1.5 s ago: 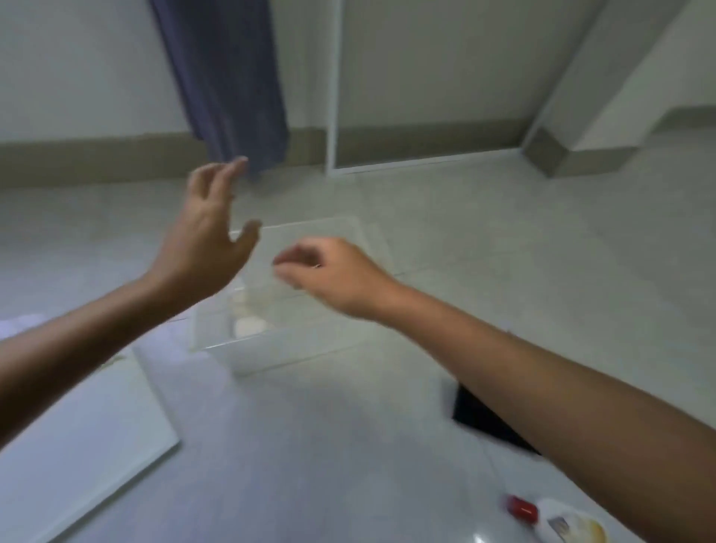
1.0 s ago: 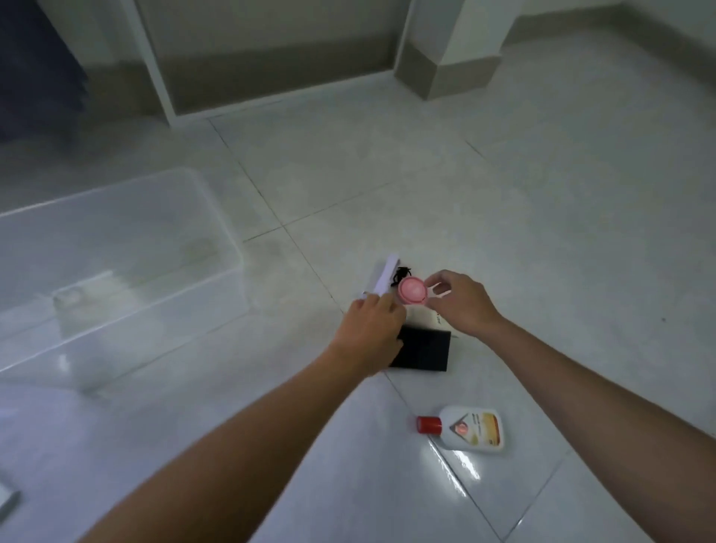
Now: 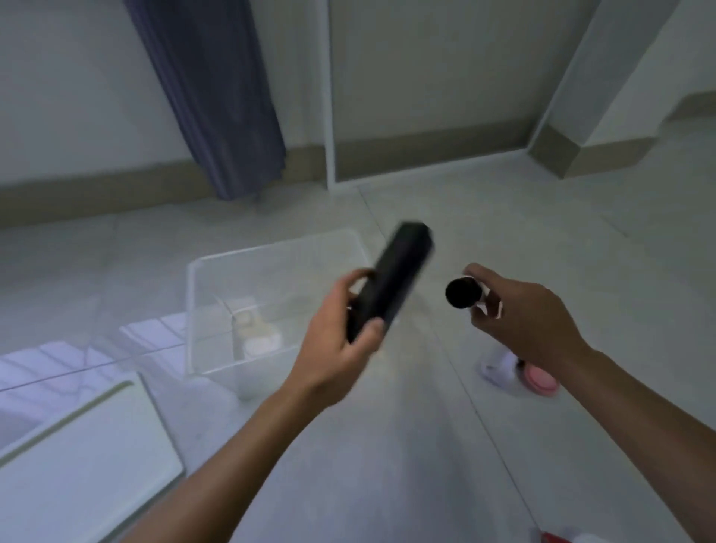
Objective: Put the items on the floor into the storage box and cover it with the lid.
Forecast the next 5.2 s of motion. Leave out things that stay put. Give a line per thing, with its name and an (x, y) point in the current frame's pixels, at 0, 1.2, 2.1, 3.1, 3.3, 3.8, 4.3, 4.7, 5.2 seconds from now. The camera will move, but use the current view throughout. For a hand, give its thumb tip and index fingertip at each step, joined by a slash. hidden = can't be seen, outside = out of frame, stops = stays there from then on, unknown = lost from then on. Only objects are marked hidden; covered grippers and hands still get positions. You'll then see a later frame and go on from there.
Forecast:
black glasses case: (389, 282) (302, 323) (312, 322) (327, 326) (320, 327) stops
cream tube with black cap: (474, 294) (331, 322) (337, 312) (353, 326) stops
lavender handheld device: (500, 367) (500, 367) (500, 367) (500, 367) (500, 367) (500, 367) (512, 347) (520, 279) (255, 260)
round pink jar: (540, 378) (540, 378) (540, 378) (540, 378) (540, 378) (540, 378) (542, 378) (528, 370) (340, 253)
left hand: (381, 324)/(377, 270) (307, 332)/(296, 338) (318, 351)/(302, 298) (327, 347)/(307, 290) (352, 267)/(346, 257) (528, 360)/(532, 345) (514, 383)/(512, 355) (535, 311)/(525, 277) (283, 286)/(269, 264)
right hand: (478, 311)/(465, 276) (334, 318)/(315, 323) (340, 337)/(342, 305) (333, 319)/(340, 297) (410, 241)/(406, 237) (570, 446)/(563, 416) (530, 386)/(543, 361) (523, 369)/(532, 335) (331, 247)/(336, 228)

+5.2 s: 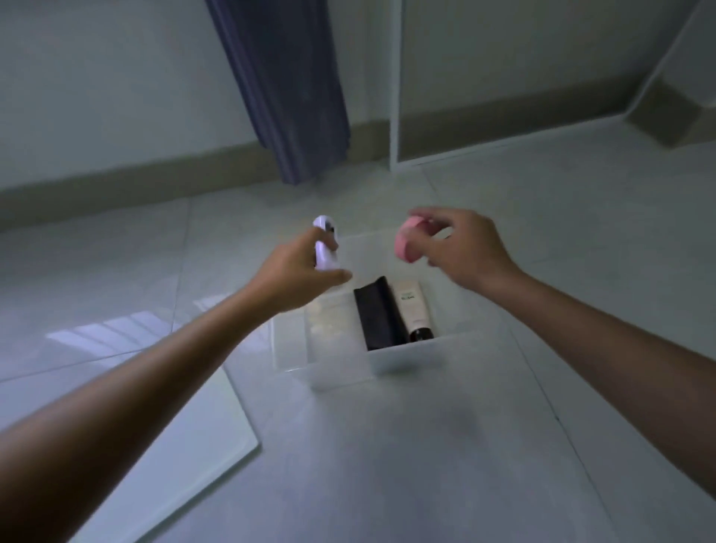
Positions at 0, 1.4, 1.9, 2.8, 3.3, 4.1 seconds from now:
lavender handheld device: (326, 245) (349, 317) stops
round pink jar: (413, 238) (400, 286) (403, 285) (411, 289) stops
left hand: (355, 274)/(339, 250) (351, 316)/(342, 294) (285, 282)/(269, 249) (371, 268)/(342, 227) (580, 414)/(569, 335) (534, 409)/(517, 336)
right hand: (407, 233)/(410, 212) (398, 304)/(398, 265) (411, 296)/(412, 275) (446, 271)/(450, 235) (603, 524)/(613, 448) outside/(635, 535)

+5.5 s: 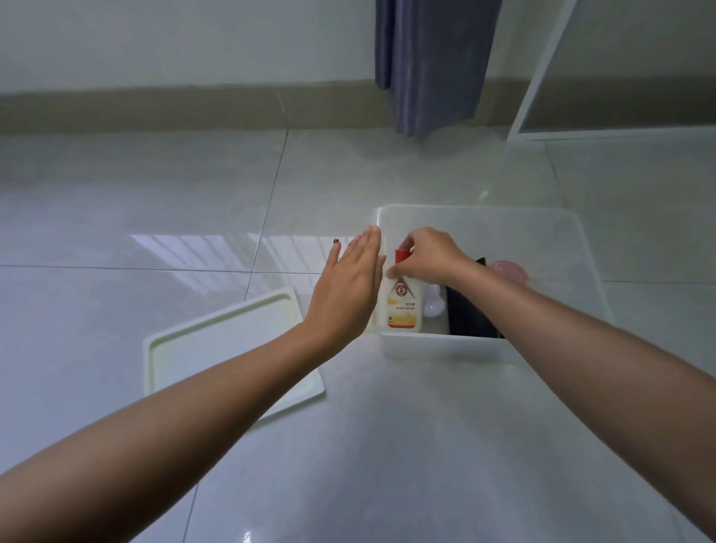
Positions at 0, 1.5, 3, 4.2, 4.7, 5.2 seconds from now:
clear plastic storage box: (487, 286) (487, 286) (487, 286) (499, 287) (528, 196) (526, 178)
white box lid: (229, 360) (214, 380) (489, 273) (518, 217) (547, 134) (547, 117)
left hand: (380, 256)/(375, 224) (166, 351)/(130, 363) (371, 271)/(387, 267) (439, 277)/(441, 236) (483, 188)/(486, 150) (479, 168)/(481, 133)
right hand: (386, 272)/(399, 258) (258, 340)/(272, 298) (572, 286)/(583, 260) (559, 284)/(562, 241) (583, 191)/(591, 157) (572, 179)/(585, 138)

